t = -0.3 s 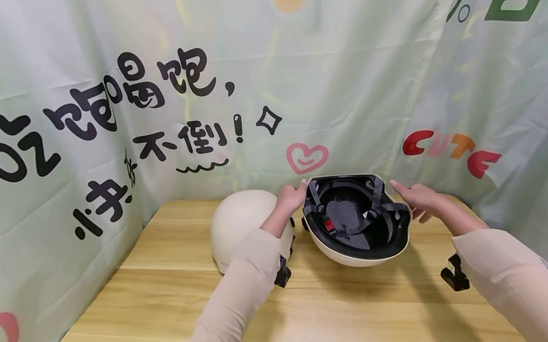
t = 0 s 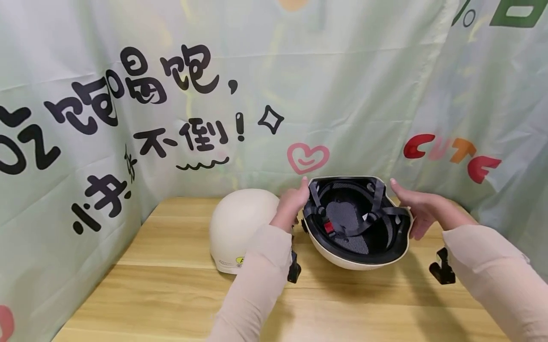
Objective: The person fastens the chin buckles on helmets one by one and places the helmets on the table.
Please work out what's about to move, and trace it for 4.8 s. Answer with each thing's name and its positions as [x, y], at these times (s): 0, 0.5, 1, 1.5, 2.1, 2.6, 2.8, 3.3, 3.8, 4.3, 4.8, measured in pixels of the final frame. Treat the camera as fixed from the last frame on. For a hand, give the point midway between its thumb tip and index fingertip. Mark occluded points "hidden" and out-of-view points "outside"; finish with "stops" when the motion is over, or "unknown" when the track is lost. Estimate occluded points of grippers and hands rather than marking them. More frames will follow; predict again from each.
cream helmet with black lining: [357, 222] [355, 225] [357, 228] [359, 226] [359, 223] [356, 218] [356, 219] [354, 207] [352, 195] [350, 197] [349, 205]
left hand: [307, 186] [309, 184] [309, 186] [315, 186] [311, 197] [311, 198] [311, 197] [306, 198] [315, 198] [310, 197] [323, 206]
right hand: [403, 197] [399, 202] [401, 207] [405, 209] [410, 212] [403, 211] [400, 210] [404, 202] [405, 206] [402, 211] unknown

